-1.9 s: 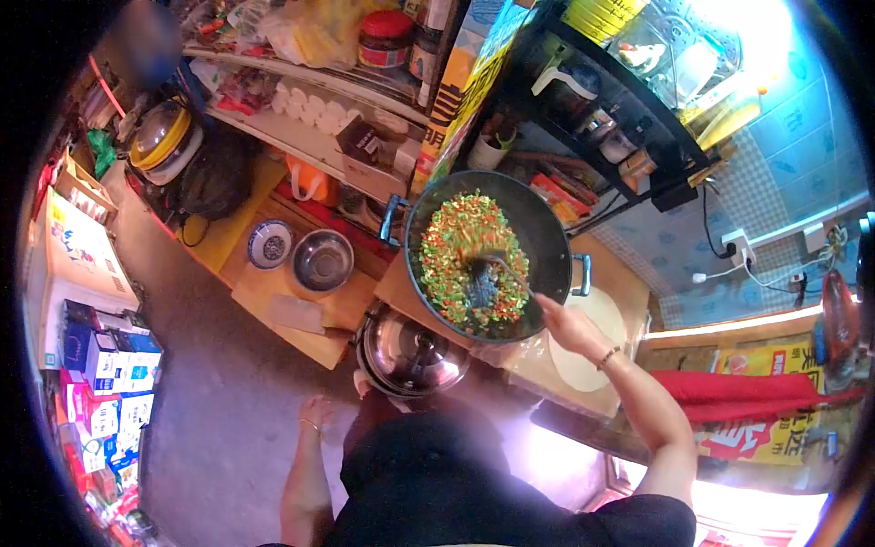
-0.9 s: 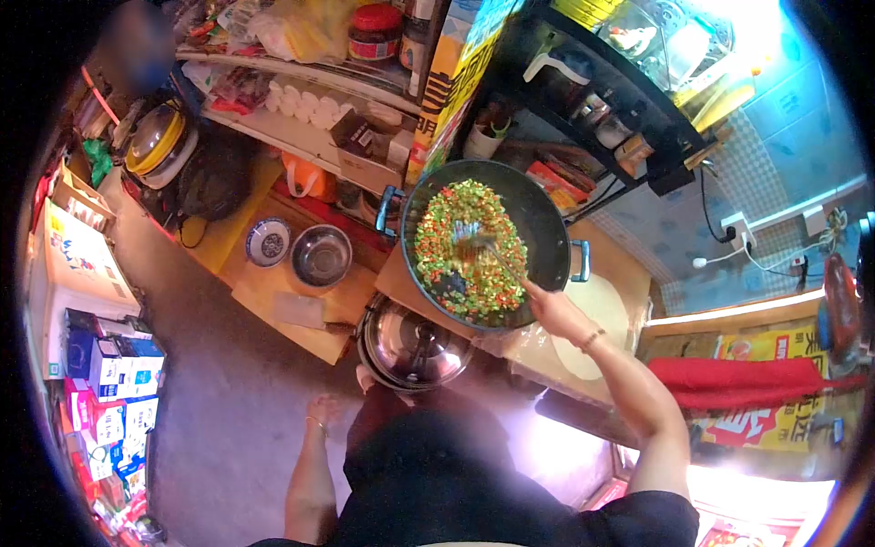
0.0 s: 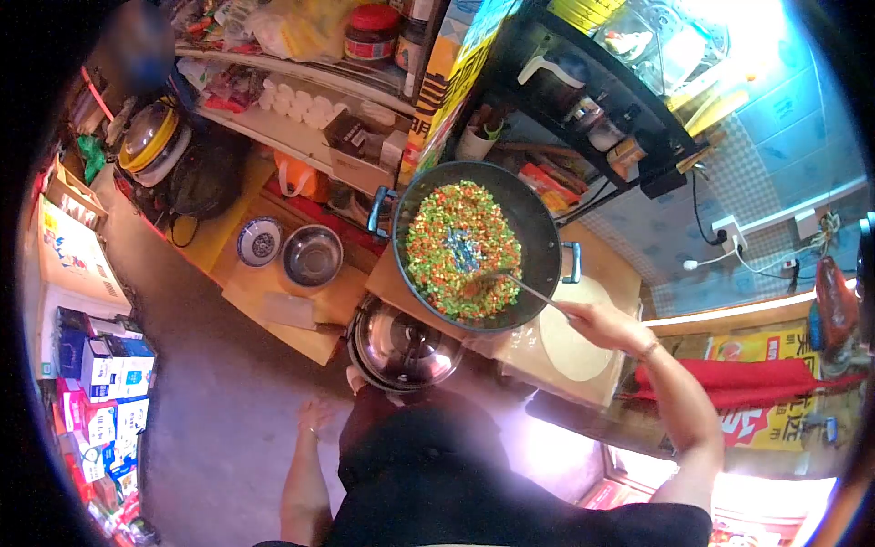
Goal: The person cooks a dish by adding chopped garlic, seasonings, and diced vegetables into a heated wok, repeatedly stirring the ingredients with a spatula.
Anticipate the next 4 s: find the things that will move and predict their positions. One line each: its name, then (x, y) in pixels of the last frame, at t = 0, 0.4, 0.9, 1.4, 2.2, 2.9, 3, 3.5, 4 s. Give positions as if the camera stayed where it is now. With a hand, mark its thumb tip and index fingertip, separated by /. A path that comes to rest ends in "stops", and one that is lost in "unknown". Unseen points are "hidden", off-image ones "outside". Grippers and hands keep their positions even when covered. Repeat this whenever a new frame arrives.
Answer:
metal spatula: (517, 282) (530, 265) (534, 234) (459, 214) (510, 288) (485, 236) (494, 260) (491, 226) (489, 278)
right hand: (572, 320)/(556, 301) (580, 293)/(563, 279) (574, 278)/(565, 277) (522, 245)/(509, 234) (567, 325)/(551, 312) (520, 284)/(513, 261) (542, 306)/(532, 283) (526, 274)/(518, 252) (532, 325)/(522, 302)

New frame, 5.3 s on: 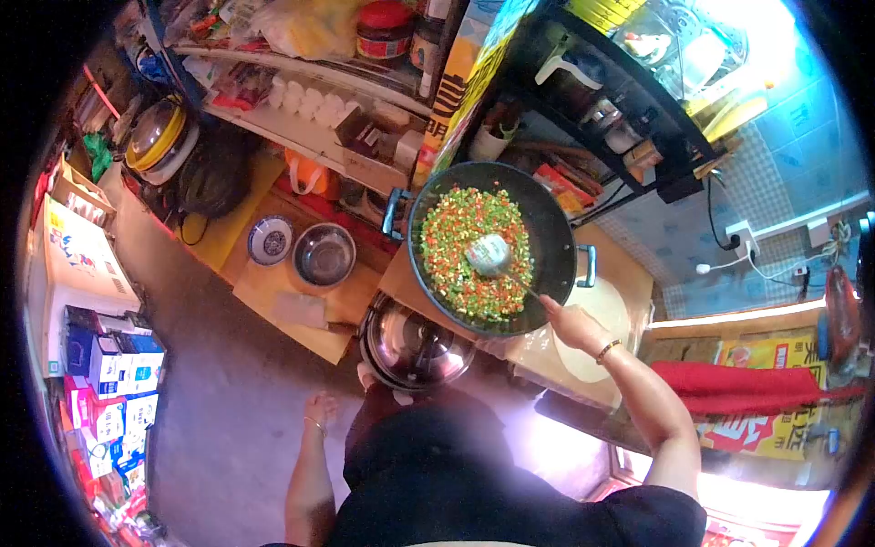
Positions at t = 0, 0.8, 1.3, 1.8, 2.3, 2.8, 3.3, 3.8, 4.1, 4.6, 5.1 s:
metal spatula: (509, 275) (476, 289) (516, 294) (531, 275) (510, 226) (512, 228) (478, 246) (486, 289) (571, 270) (520, 290) (562, 292)
left hand: (322, 394)/(326, 393) (326, 396)/(329, 397) (324, 394)/(328, 395) (329, 399)/(333, 398) (326, 400)/(329, 398) (324, 403)/(327, 401) (322, 407)/(325, 405) (327, 414)/(329, 412) (338, 398)/(341, 396) (338, 416)/(341, 415) (337, 392)/(340, 392)
right hand: (553, 315)/(544, 297) (529, 329)/(514, 309) (560, 326)/(551, 312) (569, 313)/(562, 303) (537, 273)/(530, 258) (532, 276)/(527, 268) (508, 284)/(500, 269) (541, 316)/(521, 298) (628, 282)/(616, 275) (569, 301)/(548, 292) (611, 300)/(595, 297)

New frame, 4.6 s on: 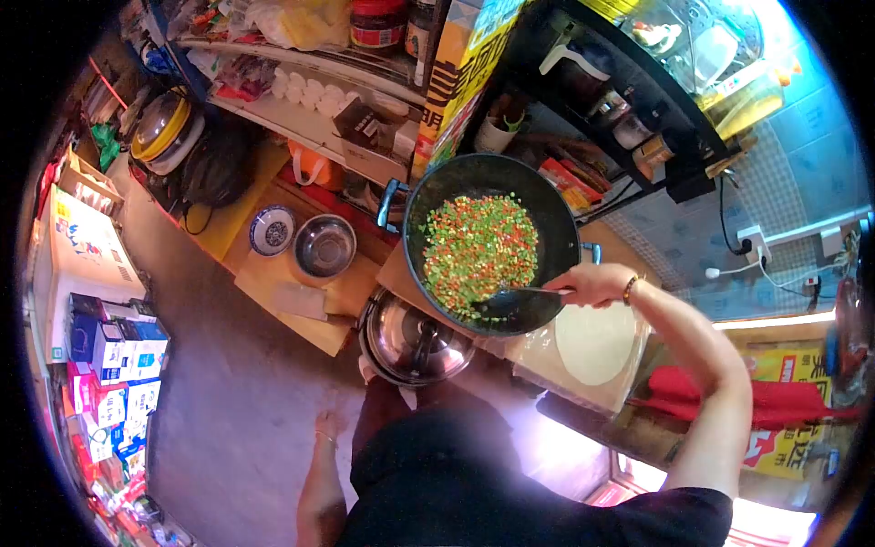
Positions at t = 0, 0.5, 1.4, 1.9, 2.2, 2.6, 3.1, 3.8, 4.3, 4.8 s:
metal spatula: (517, 289) (558, 293) (544, 195) (567, 250) (565, 251) (539, 268) (466, 276) (506, 256) (511, 227) (525, 306)
left hand: (333, 409)/(335, 408) (332, 385)/(335, 384) (323, 396)/(327, 396) (323, 398)/(327, 397) (321, 394)/(326, 395) (322, 409)/(325, 408) (325, 393)/(328, 391) (325, 388)/(328, 385) (325, 376)/(328, 373) (329, 379)/(332, 378)
right hand: (568, 303)/(547, 291) (613, 303)/(595, 299) (589, 219)/(593, 219) (613, 253)/(615, 255) (616, 253)/(615, 251) (597, 267)/(586, 266) (525, 289)/(510, 283) (554, 311)/(544, 283) (548, 289)/(543, 259) (569, 354)/(557, 329)

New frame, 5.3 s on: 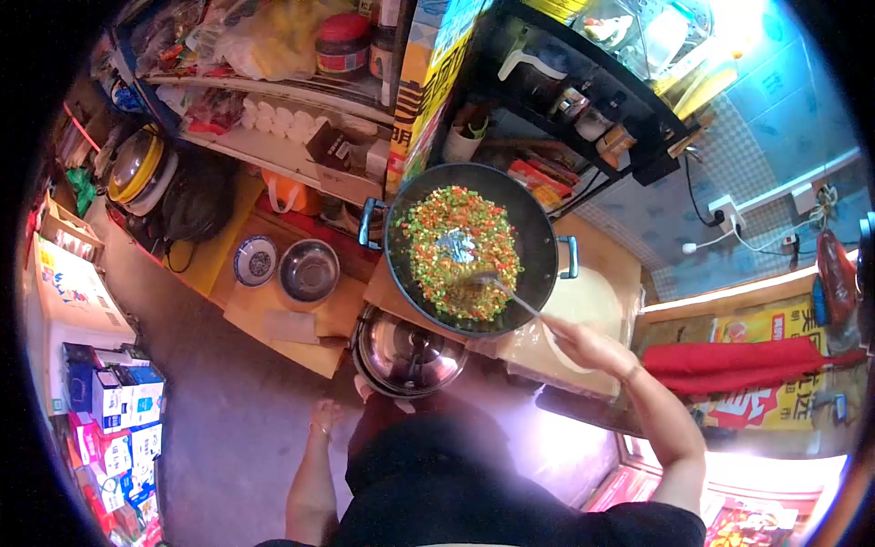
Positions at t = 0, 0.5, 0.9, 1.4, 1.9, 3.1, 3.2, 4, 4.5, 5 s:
metal spatula: (509, 293) (547, 296) (543, 255) (466, 267) (493, 262) (502, 287) stops
glass salt jar: (592, 123) (592, 123) (592, 123) (592, 123) (592, 123) (592, 131) (592, 130) (456, 324) (453, 325) (424, 326)
black jar lid with white spoon: (612, 103) (612, 103) (612, 103) (612, 103) (612, 103) (612, 113) (611, 112) (516, 308) (510, 309) (510, 281)
left hand: (329, 401)/(333, 400) (328, 394)/(331, 393) (331, 410)/(334, 410) (327, 400)/(331, 400) (325, 397)/(329, 396) (362, 380)/(364, 378) (348, 366)/(353, 363) (421, 315)/(432, 307) (416, 312)/(427, 309) (380, 318)/(401, 315)
right hand: (560, 336)/(547, 312) (605, 331)/(584, 312) (562, 299)/(558, 283) (528, 296)/(506, 276) (533, 321)/(525, 293) (591, 112)/(620, 112) (592, 111)/(624, 111) (503, 302)/(506, 300) (509, 291)/(510, 301) (529, 258)/(528, 277)

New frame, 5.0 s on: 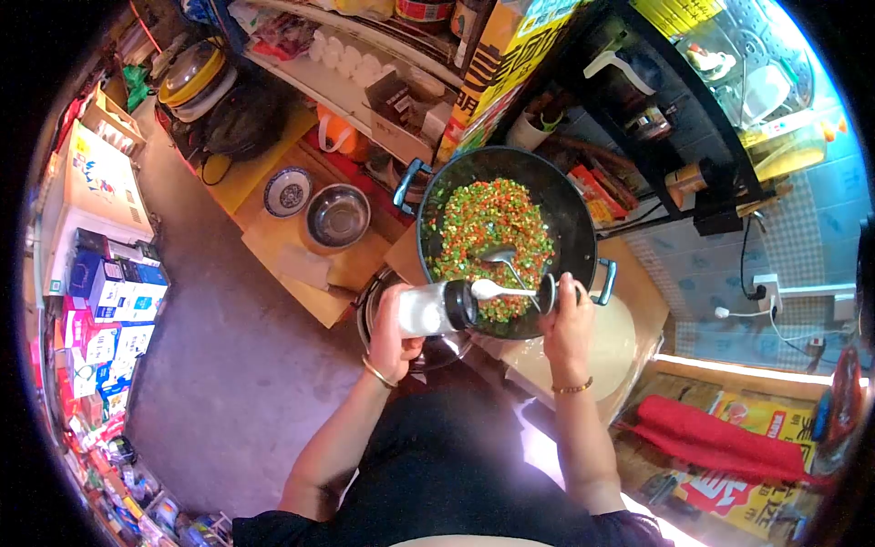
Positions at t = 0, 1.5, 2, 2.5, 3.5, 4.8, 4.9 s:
glass salt jar: (435, 309) (472, 321) (403, 314) (420, 325) (419, 331) (662, 158) (666, 156)
black jar lid with white spoon: (539, 293) (537, 327) (561, 294) (593, 291) (575, 299) (691, 146) (693, 144)
left hand: (390, 289)/(414, 291) (437, 299)/(450, 299) (363, 300)/(386, 296) (377, 308)/(402, 305) (378, 314)/(401, 311) (451, 319)/(464, 315) (444, 308)/(455, 305)
right hand: (566, 274)/(559, 294) (530, 314)/(533, 319) (582, 282)/(575, 297) (619, 284)/(609, 297) (595, 292)/(590, 303) (675, 149)/(695, 152) (665, 164)/(674, 153)

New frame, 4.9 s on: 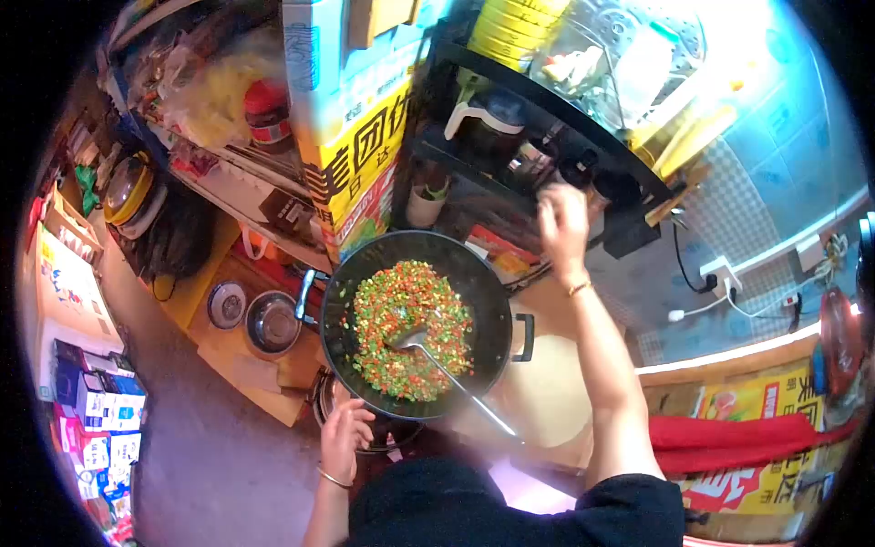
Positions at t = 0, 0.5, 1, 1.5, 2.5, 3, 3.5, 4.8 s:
yellow spice box: (511, 235) (486, 239) (394, 414) (412, 450) (395, 406) (445, 355) (443, 347) (472, 292)
left hand: (347, 410)/(360, 404) (347, 416)/(360, 408) (409, 425)/(392, 399) (402, 427)/(420, 423) (382, 384)/(400, 383) (438, 334)/(455, 340) (432, 323)/(451, 329) (399, 371)/(389, 338)
right hand: (542, 205)/(551, 189) (498, 245)/(500, 244) (433, 406)/(425, 394) (417, 378)/(430, 383) (383, 330)/(392, 338) (452, 288)/(460, 299) (443, 282)/(451, 292) (511, 314)/(512, 304)

